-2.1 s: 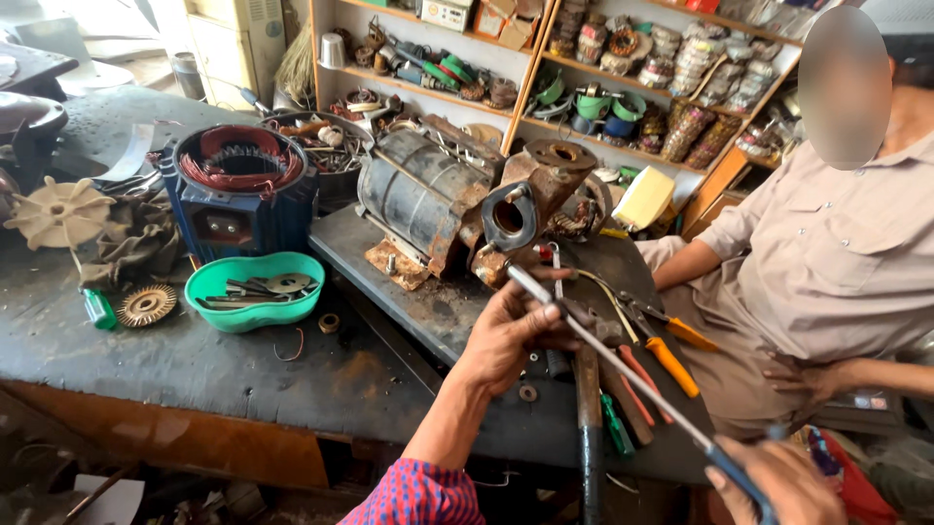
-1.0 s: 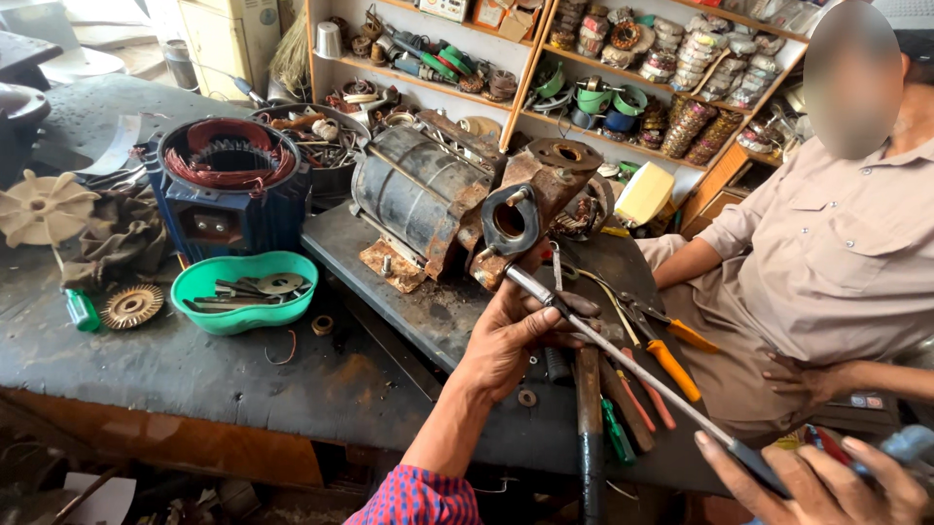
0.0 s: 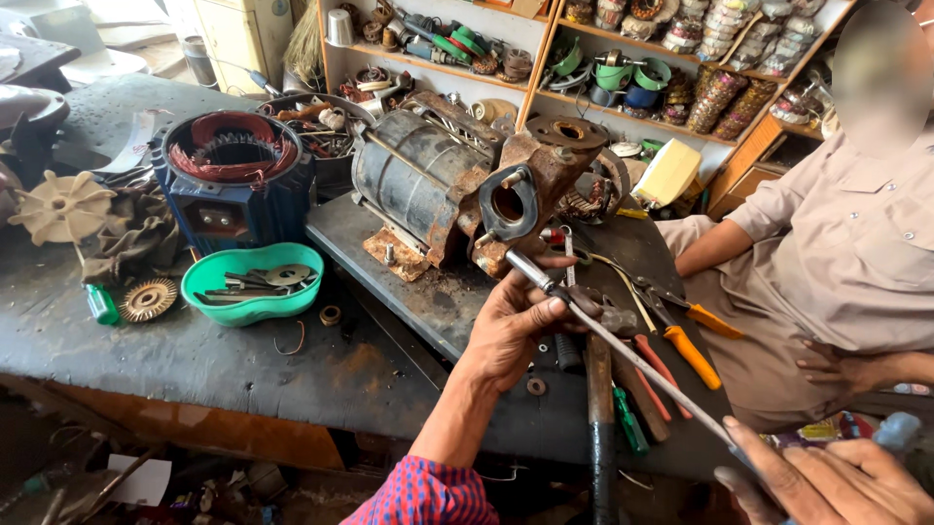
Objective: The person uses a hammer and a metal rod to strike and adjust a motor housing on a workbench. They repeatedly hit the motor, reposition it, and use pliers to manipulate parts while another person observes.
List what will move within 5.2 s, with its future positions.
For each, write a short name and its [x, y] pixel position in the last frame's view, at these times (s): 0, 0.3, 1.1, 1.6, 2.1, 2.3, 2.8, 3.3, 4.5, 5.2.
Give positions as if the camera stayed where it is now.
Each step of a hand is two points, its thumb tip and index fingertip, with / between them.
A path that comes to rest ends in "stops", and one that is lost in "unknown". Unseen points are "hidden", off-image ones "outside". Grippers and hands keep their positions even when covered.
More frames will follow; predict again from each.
T-handle socket wrench with blue grip: [665, 385] [668, 386] [656, 389] [661, 444] [662, 326] [660, 319] [638, 401] [641, 384] [636, 378] [645, 388]
left hand: [559, 301]/[569, 260] [563, 302]/[570, 261] [562, 302]/[565, 269] [597, 343]/[604, 313] [548, 450]/[557, 416] [498, 458]/[511, 426] [569, 329]/[575, 311] [564, 322]/[564, 291] [567, 320]/[564, 296] [567, 325]/[573, 299]
right hand: [744, 457]/[743, 423] [744, 466]/[750, 423] [724, 471]/[727, 428] outside/[713, 488] [699, 379]/[704, 349] [700, 382]/[704, 356] [702, 481]/[698, 445] [725, 461]/[697, 421] [694, 446]/[698, 421] [702, 441]/[702, 410]

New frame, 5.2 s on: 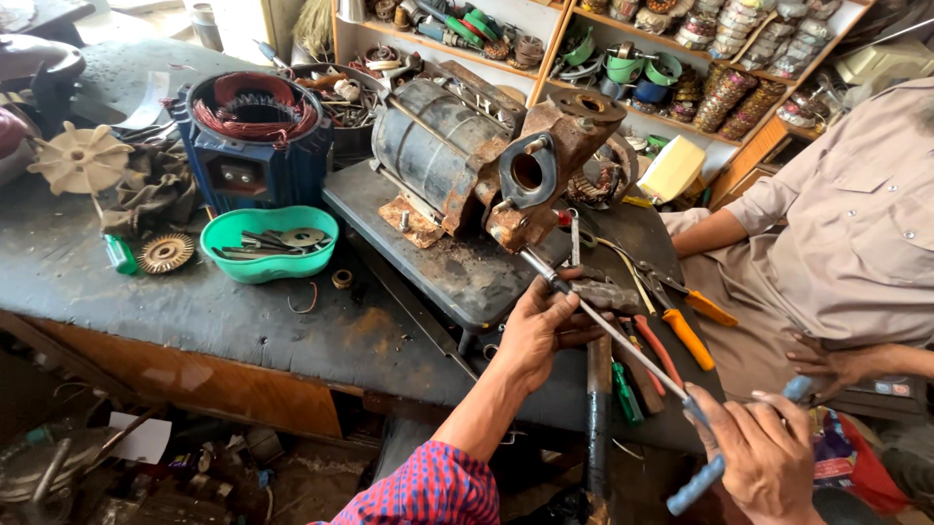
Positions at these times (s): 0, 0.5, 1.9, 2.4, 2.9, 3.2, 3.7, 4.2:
T-handle socket wrench with blue grip: [642, 357] [641, 348] [696, 301] [708, 284] [709, 290] [710, 293] [706, 301] [715, 294]
left hand: [570, 295]/[577, 272] [571, 291]/[576, 267] [618, 243]/[627, 221] [616, 235]/[626, 215] [630, 239]/[632, 223] [628, 238]/[629, 225] [629, 244]/[636, 228] [623, 239]/[632, 217]
right hand: [693, 409]/[694, 379] [694, 403]/[696, 371] [759, 366]/[765, 335] [779, 343]/[784, 316] [762, 338]/[780, 332] [761, 351]/[775, 335] [764, 357]/[781, 348] [801, 346]/[787, 326]

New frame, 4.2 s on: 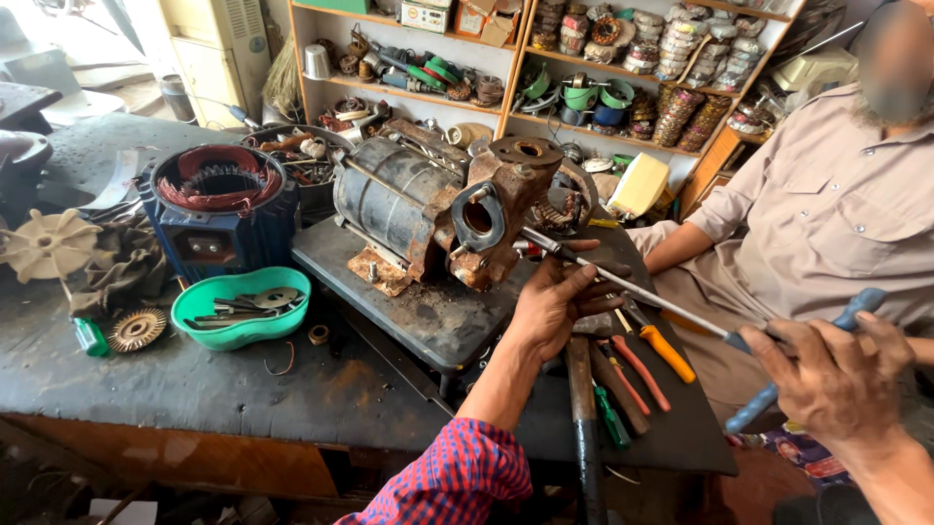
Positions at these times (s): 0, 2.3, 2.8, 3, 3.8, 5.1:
T-handle socket wrench with blue grip: [680, 312] [545, 259] [545, 249] stops
hammer with black-wrapped handle: [582, 397] [582, 397] [580, 421] [602, 454] [601, 439] [498, 317]
rusty pump motor: [432, 206] [432, 206] [453, 131] [454, 140] [457, 165] [466, 163]
dark rectangular swivel work platform: [419, 302] [419, 302] [419, 302] [419, 302] [411, 250] [387, 231]
right hand: [771, 354]/[756, 334] [600, 264]/[570, 239] [579, 348]/[602, 311] [568, 374]/[601, 324] [576, 311]/[575, 336] [565, 228]/[537, 239]

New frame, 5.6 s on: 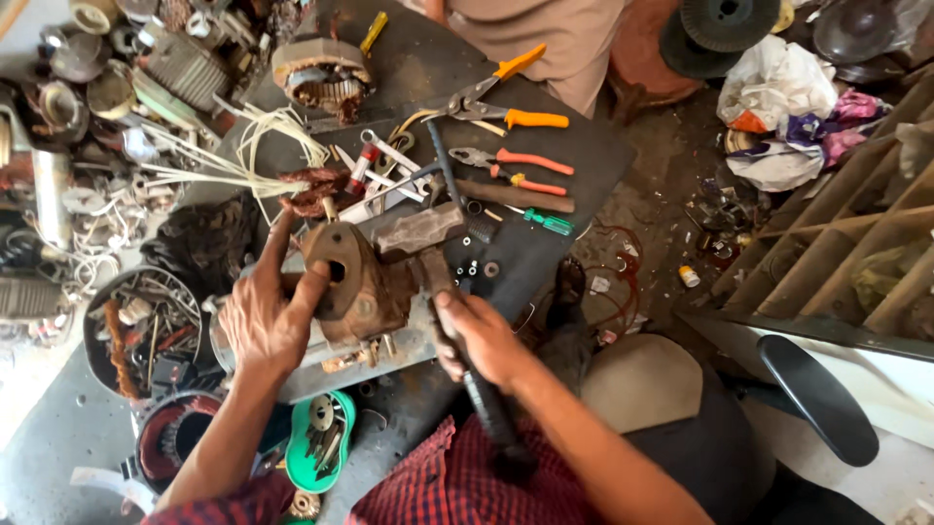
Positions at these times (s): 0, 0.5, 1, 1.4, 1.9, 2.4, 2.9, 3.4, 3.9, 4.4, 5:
T-handle socket wrench with blue grip: [397, 184] [397, 184] [397, 184] [397, 184] [397, 184] [397, 184] [397, 184] [397, 184] [397, 184] [386, 207] [374, 200]
hammer with black-wrapped handle: [450, 306] [447, 302] [450, 310] [447, 307] [454, 304] [542, 264] [506, 182] [496, 173] [485, 182] [514, 170] [514, 170]
rusty pump motor: [321, 299] [320, 300] [319, 311] [317, 306] [328, 304] [334, 319] [322, 327] [308, 322] [317, 332] [333, 318] [333, 318]
dark rectangular swivel work platform: [343, 357] [344, 355] [350, 360] [350, 358] [362, 353] [352, 272] [359, 288] [357, 292] [354, 304] [418, 328] [418, 328]
left hand: [332, 269]/[287, 209] [334, 266]/[283, 199] [329, 271]/[266, 199] [333, 272]/[264, 201] [346, 274]/[282, 204] [350, 294]/[288, 235] [316, 331]/[296, 337] [301, 325]/[285, 318] [313, 328]/[294, 317] [377, 392]/[367, 373] [519, 288]/[501, 286]
right hand: [461, 291]/[453, 317] [458, 293]/[453, 318] [456, 299]/[454, 320] [467, 292]/[464, 306] [456, 296]/[460, 326] [516, 259]/[531, 264] [496, 195]/[493, 164] [486, 186]/[479, 151] [479, 202]/[464, 186] [443, 188]/[421, 185] [430, 163]/[413, 135]

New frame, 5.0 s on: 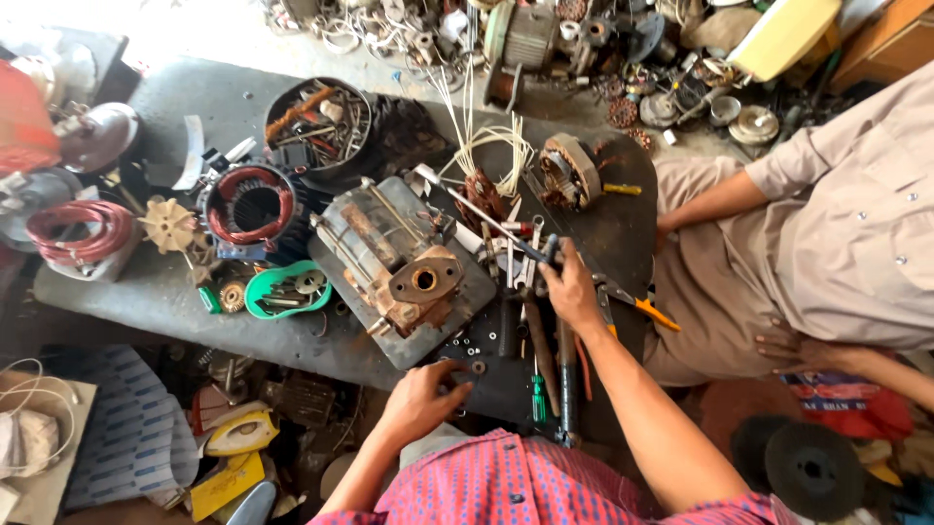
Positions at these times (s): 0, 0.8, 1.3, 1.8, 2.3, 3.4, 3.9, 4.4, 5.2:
T-handle socket wrench with blue grip: [496, 226] [555, 370] [560, 373] [553, 372] [551, 367] [538, 363] [553, 372] [532, 388] [529, 392]
left hand: [466, 386]/[462, 368] [494, 313]/[495, 292] [502, 315]/[505, 289] [505, 320]/[516, 304] [515, 329]/[519, 314] [621, 472]/[613, 395] [537, 364]/[544, 347] [594, 468]/[534, 382] [607, 515]/[626, 515]
right hand: [543, 265]/[560, 242] [620, 444]/[627, 444] [613, 448]/[617, 426] [582, 432]/[587, 416] [571, 437]/[580, 412] [615, 424]/[595, 403] [575, 430]/[557, 403] [409, 314]/[384, 334] [408, 316]/[383, 332]

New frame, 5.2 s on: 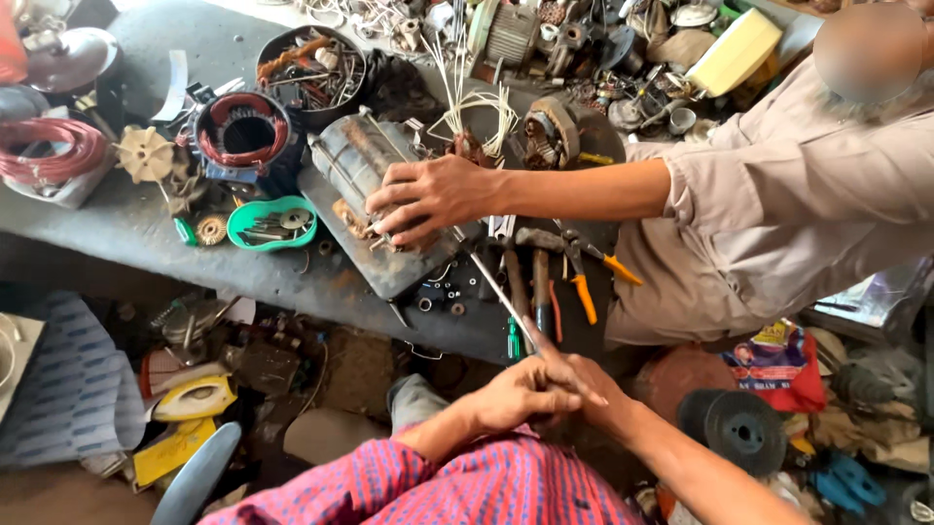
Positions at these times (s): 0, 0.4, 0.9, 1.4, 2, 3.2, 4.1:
T-handle socket wrench with blue grip: [512, 311] [510, 319] [511, 306] [524, 306] [536, 317] [525, 320] [525, 324]
left hand: [581, 401]/[597, 404] [581, 400]/[593, 402] [573, 402]/[591, 352] [516, 347]/[507, 296] [514, 286]/[524, 278] [507, 271]/[517, 266] [500, 273]/[511, 270]
right hand: [410, 221]/[388, 228] [409, 214]/[384, 222] [411, 213]/[388, 222] [415, 217]/[394, 219] [443, 239]/[390, 187] [408, 226]/[358, 180] [425, 256]/[357, 206]

